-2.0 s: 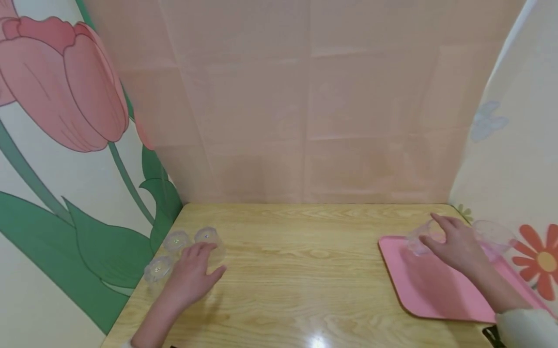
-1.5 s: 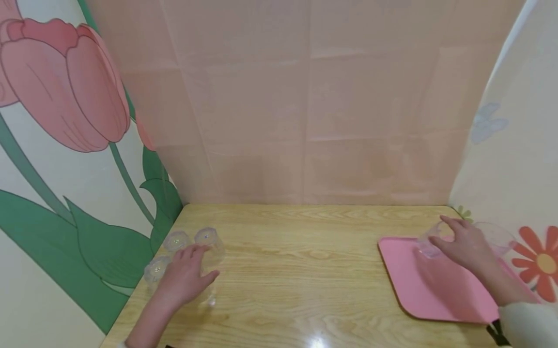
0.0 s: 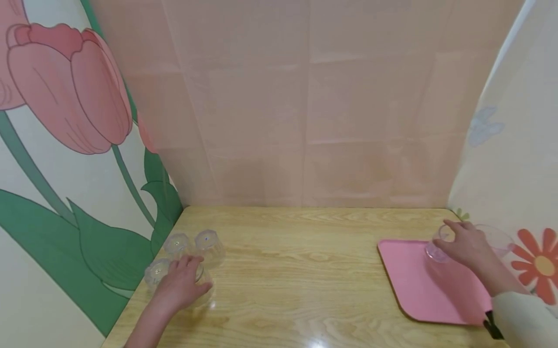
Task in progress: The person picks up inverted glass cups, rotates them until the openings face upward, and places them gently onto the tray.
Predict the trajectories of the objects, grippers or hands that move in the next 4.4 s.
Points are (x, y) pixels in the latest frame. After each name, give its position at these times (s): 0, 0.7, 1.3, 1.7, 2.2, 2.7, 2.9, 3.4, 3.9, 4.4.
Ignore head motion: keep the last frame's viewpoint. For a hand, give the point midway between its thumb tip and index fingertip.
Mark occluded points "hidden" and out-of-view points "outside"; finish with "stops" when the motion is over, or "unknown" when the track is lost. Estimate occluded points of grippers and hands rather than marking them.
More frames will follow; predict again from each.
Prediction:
clear glass cup: (199, 288) (198, 288) (199, 286) (199, 286) (199, 286) (200, 286) (201, 286) (204, 282) (211, 276) (219, 273)
left hand: (217, 272) (217, 273) (216, 273) (216, 274) (216, 275) (215, 275) (215, 274) (219, 269) (225, 264) (231, 257)

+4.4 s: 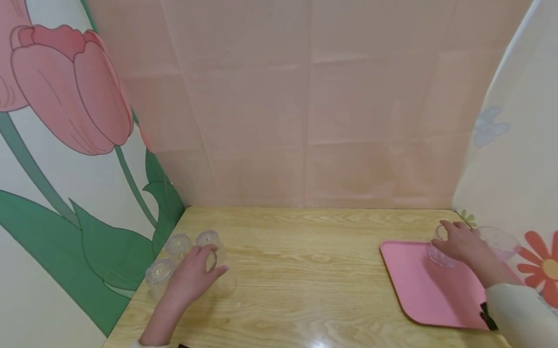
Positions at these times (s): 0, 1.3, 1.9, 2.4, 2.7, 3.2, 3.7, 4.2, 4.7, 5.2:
clear glass cup: (220, 274) (234, 270) (241, 267) (247, 264) (250, 262) (256, 258) (260, 256) (263, 256) (267, 256) (272, 255)
left hand: (232, 258) (244, 253) (251, 252) (255, 251) (257, 249) (262, 248) (265, 246) (269, 247) (271, 246) (276, 246)
right hand: (449, 231) (442, 225) (426, 226) (412, 230) (401, 234) (390, 238) (377, 241) (368, 243) (360, 246) (351, 249)

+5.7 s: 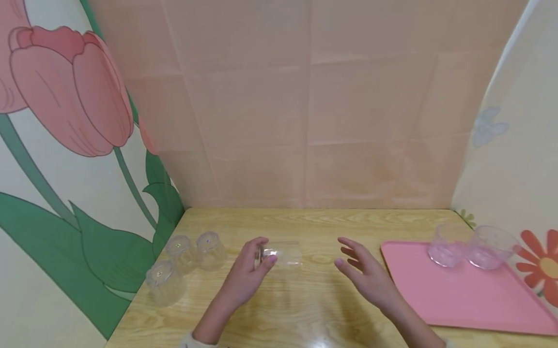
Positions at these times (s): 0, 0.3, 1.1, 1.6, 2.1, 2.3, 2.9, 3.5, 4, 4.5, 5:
clear glass cup: (281, 255) (284, 255) (290, 253) (296, 253) (301, 252) (301, 252) (303, 252) (303, 253) (304, 253) (308, 253) (313, 253)
left hand: (282, 247) (284, 248) (290, 244) (296, 244) (300, 244) (301, 243) (303, 243) (303, 244) (302, 244) (301, 244) (298, 247)
right hand: (347, 249) (344, 248) (332, 247) (326, 245) (324, 241) (324, 241) (322, 240) (322, 242) (324, 241) (328, 240) (332, 240)

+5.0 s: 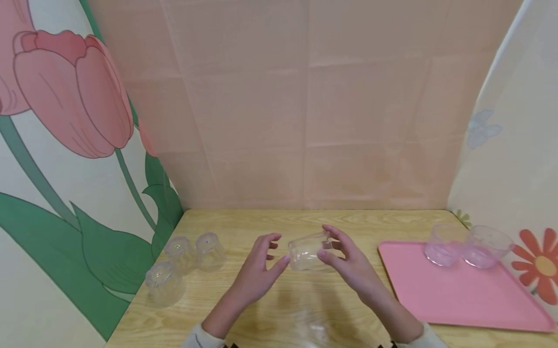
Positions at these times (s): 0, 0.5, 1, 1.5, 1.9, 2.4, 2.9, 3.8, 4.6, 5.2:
clear glass cup: (311, 252) (319, 251) (329, 251) (336, 250) (344, 249) (355, 249) (364, 249) (381, 249) (395, 249) (402, 248)
left hand: (297, 246) (293, 245) (290, 245) (285, 245) (279, 245) (270, 245) (261, 245) (243, 240) (233, 238) (229, 237)
right hand: (330, 239) (338, 237) (347, 236) (354, 235) (361, 236) (371, 236) (379, 236) (392, 237) (404, 238) (407, 236)

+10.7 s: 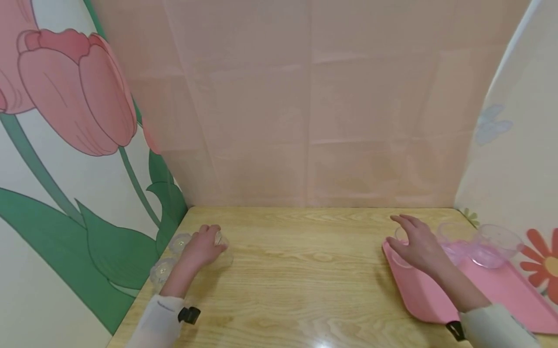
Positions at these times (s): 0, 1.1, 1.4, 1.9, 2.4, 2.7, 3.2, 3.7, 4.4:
clear glass cup: (221, 249) (232, 245) (236, 245) (244, 245) (249, 245) (253, 244) (259, 244) (264, 244) (271, 244)
left hand: (232, 237) (242, 235) (246, 234) (251, 234) (256, 234) (258, 233) (262, 232) (266, 232) (272, 231)
right hand: (399, 228) (390, 231) (386, 232) (381, 234) (373, 236) (370, 236) (363, 237) (358, 239) (351, 239)

